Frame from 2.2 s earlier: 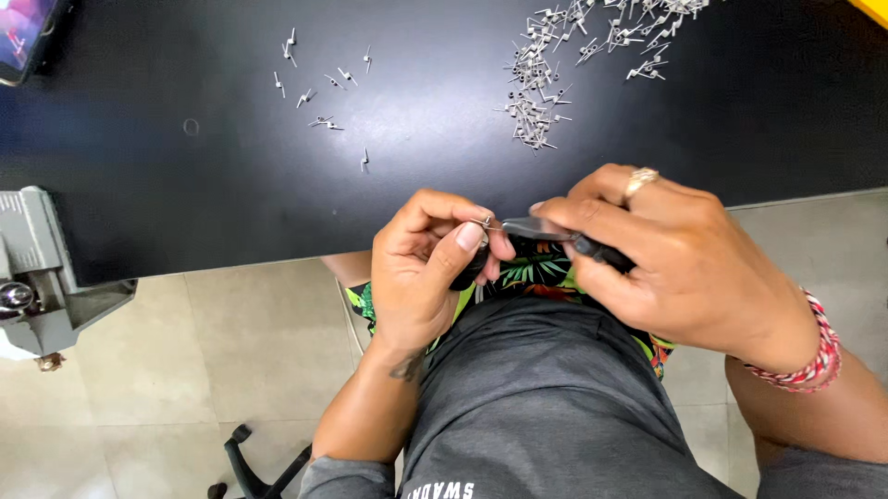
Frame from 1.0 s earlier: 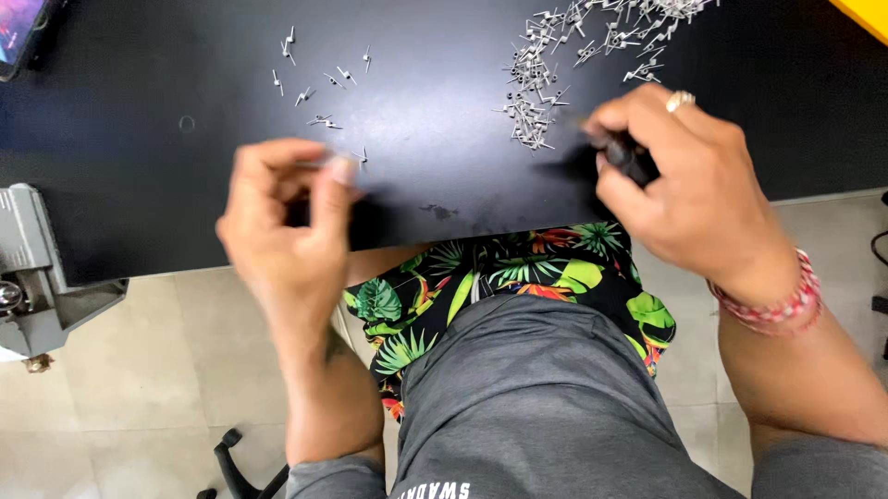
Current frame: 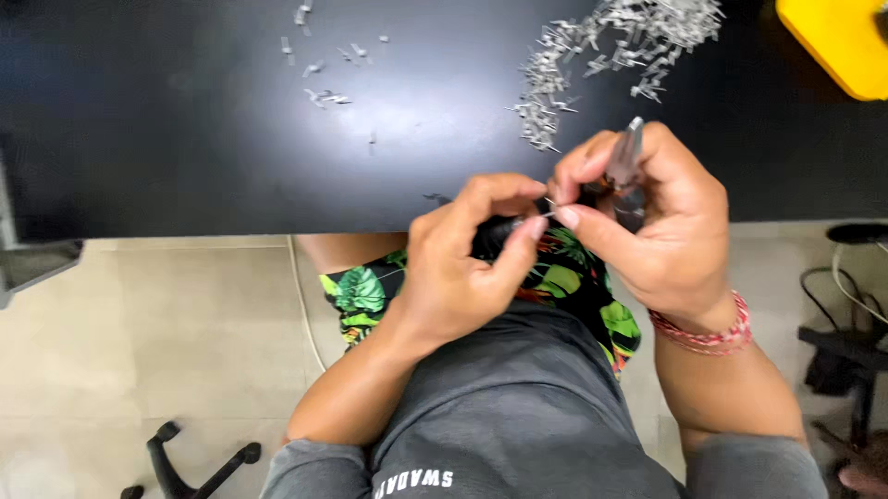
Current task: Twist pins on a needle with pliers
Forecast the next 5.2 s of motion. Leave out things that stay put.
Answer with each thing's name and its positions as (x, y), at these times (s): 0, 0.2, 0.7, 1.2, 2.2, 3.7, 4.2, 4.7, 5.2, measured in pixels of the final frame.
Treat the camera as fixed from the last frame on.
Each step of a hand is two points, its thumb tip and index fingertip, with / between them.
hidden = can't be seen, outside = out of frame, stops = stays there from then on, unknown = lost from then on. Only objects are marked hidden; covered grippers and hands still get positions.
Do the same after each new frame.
black-handled pliers: (623, 173) (613, 185) (578, 216) (567, 215) (561, 232) (591, 108) (626, 102) (609, 179) (601, 188)
black-handled needle tool: (511, 229) (507, 232) (478, 228) (482, 233) (457, 227) (434, 206) (482, 209) (504, 218) (504, 217)
small coiled metal pin: (552, 205) (546, 211) (497, 185) (503, 190) (493, 202) hidden hidden hidden hidden
left hand: (535, 224)/(531, 192) (534, 226)/(526, 191) (483, 194)/(491, 189) (490, 201)/(503, 184) (490, 214)/(484, 198) (461, 193)/(470, 156) (506, 198)/(524, 171) (535, 210)/(533, 171) (531, 214)/(526, 179)
right hand: (559, 205)/(596, 184) (554, 212)/(582, 190) (573, 213)/(545, 187) (566, 212)/(535, 186) (562, 236)/(532, 207) (601, 119)/(578, 98) (600, 111)/(602, 89) (551, 198)/(576, 173) (545, 201)/(562, 171)

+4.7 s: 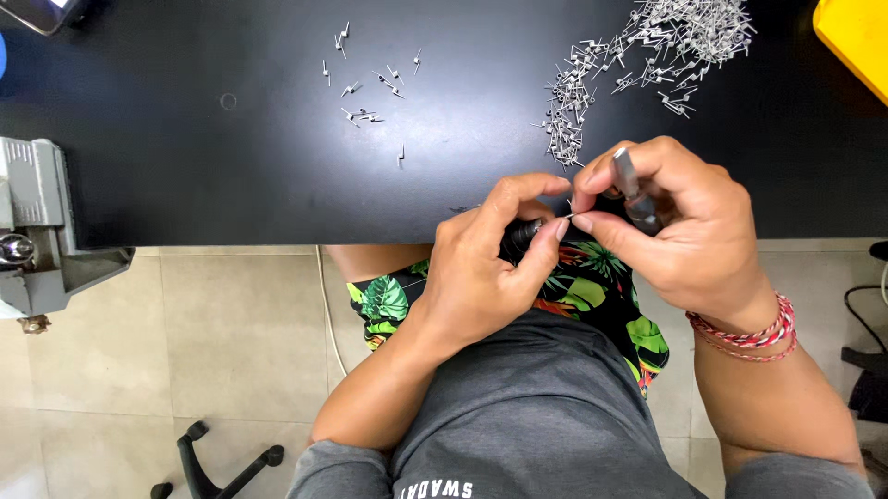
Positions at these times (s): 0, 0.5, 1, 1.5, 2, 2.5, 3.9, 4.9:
black-handled pliers: (634, 195) (627, 204) (596, 220) (588, 224) (588, 234) (590, 242) (578, 244) (586, 256)
black-handled needle tool: (529, 233) (528, 231) (497, 233) (500, 234) (489, 240) (497, 254) (479, 232) (502, 260)
small coiled metal pin: (572, 209) (563, 216) (514, 189) (518, 196) (523, 204) (521, 214) (510, 209) (514, 231)
left hand: (559, 225)/(557, 187) (555, 229)/(550, 195) (502, 199)/(507, 191) (512, 202)/(512, 195) (522, 226)/(512, 207) (514, 230)/(512, 220) (514, 224)/(505, 206) (504, 233)/(509, 231)
right hand: (576, 213)/(601, 189) (570, 216)/(587, 187) (600, 213)/(563, 187) (586, 217)/(553, 190) (595, 233)/(556, 204) (594, 236)/(559, 212) (576, 251)/(545, 219) (582, 256)/(557, 224)

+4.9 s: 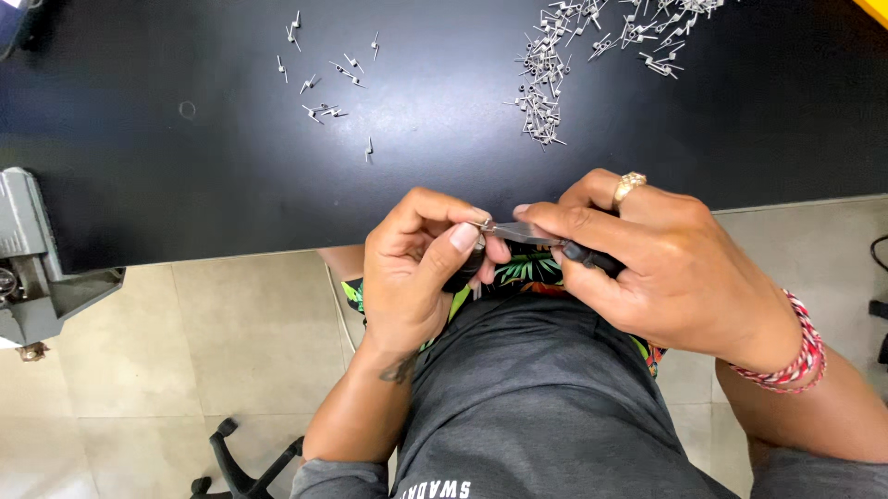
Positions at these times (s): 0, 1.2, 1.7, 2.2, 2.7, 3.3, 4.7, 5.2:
black-handled pliers: (563, 245) (609, 163) (561, 143) (565, 145) (632, 125) (580, 139) (592, 205) (567, 203)
black-handled needle tool: (472, 258) (291, 203) (412, 219) (470, 213) (486, 214) (486, 210) (471, 223) (478, 225)
small coiled metal pin: (484, 226) (351, 149) hidden hidden hidden hidden hidden hidden
left hand: (472, 230)/(477, 226) (327, 161)/(316, 162) (439, 207)/(442, 190) (492, 203)/(497, 186) (508, 202)/(516, 185) (513, 201)/(518, 183) (480, 185)/(484, 179) (484, 192)/(486, 184)
right hand: (561, 245)/(529, 214) (612, 167)/(593, 153) (577, 144)/(549, 133) (581, 149)/(555, 137) (611, 121)/(608, 110) (590, 142)/(569, 126) (571, 208)/(555, 173) (564, 199)/(533, 168)

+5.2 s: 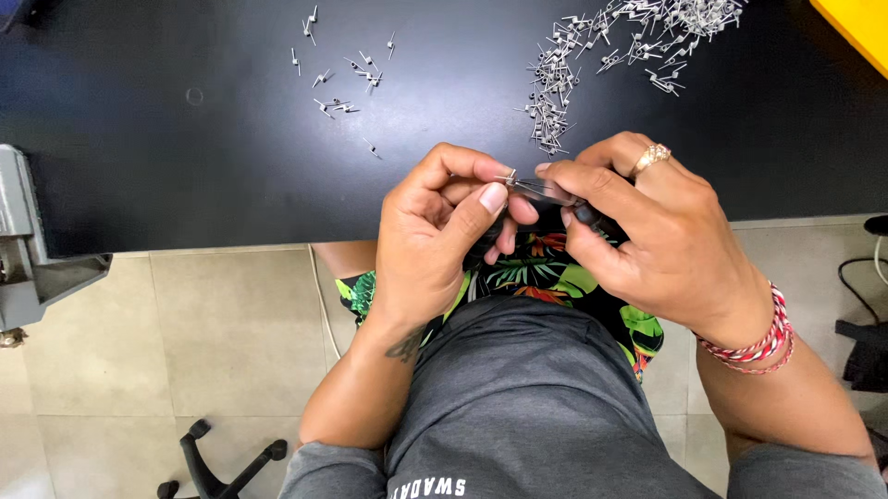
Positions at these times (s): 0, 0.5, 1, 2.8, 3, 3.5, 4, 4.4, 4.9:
black-handled pliers: (577, 207) (576, 217) (570, 243) (381, 217) (597, 65) (654, 149) (615, 161) (615, 155) (689, 127)
black-handled needle tool: (491, 223) (473, 210) (474, 247) (418, 249) (424, 206) (438, 187) (494, 192) (506, 198) (528, 202)
small coiled metal pin: (511, 179) (506, 181) (504, 215) hidden hidden hidden hidden hidden hidden
small heap of metal pins: (551, 103) (551, 103) (551, 103) (551, 103) (566, 102) (549, 122) stops
left hand: (500, 191)/(501, 183) (505, 201)/(498, 174) (494, 205)/(495, 214) (418, 190)/(418, 158) (453, 187)/(463, 165) (445, 175)/(455, 149) (498, 204)/(509, 172) (506, 198)/(524, 179) (548, 197)/(561, 178)
right hand: (574, 203)/(546, 171) (586, 225)/(552, 187) (572, 240)/(542, 217) (479, 242)/(439, 195) (630, 94)/(592, 39) (649, 157)/(640, 141) (624, 150)/(595, 149) (625, 140)/(594, 147) (680, 128)/(675, 112)

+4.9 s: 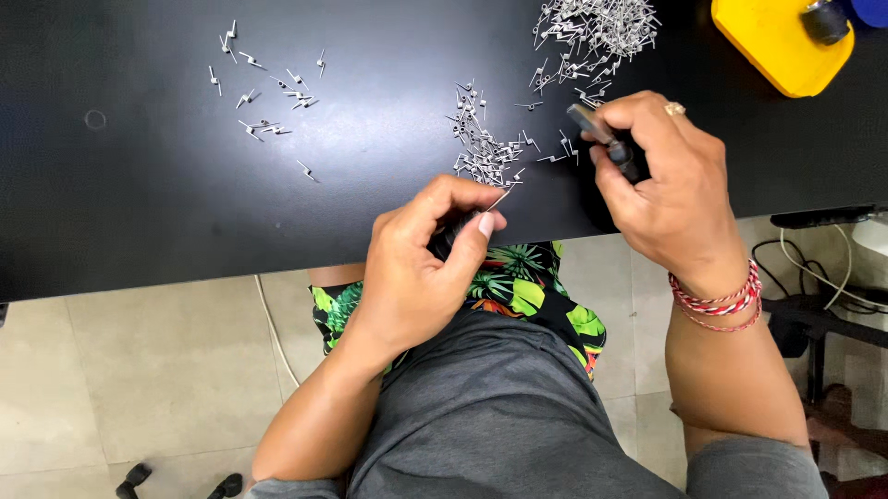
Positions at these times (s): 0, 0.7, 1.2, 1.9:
black-handled pliers: (612, 146) (629, 180) (603, 195) (542, 224)
black-handled needle tool: (465, 226) (493, 232) (461, 232) (457, 239)
small coiled metal pin: hidden (550, 204) (509, 203) (477, 198)
left hand: (484, 220)/(496, 201) (515, 225)/(519, 193) (491, 215)/(499, 200) (465, 210)/(468, 202)
right hand: (604, 147)/(598, 132) (555, 206)/(597, 178) (562, 209)/(572, 182) (538, 223)/(511, 196)

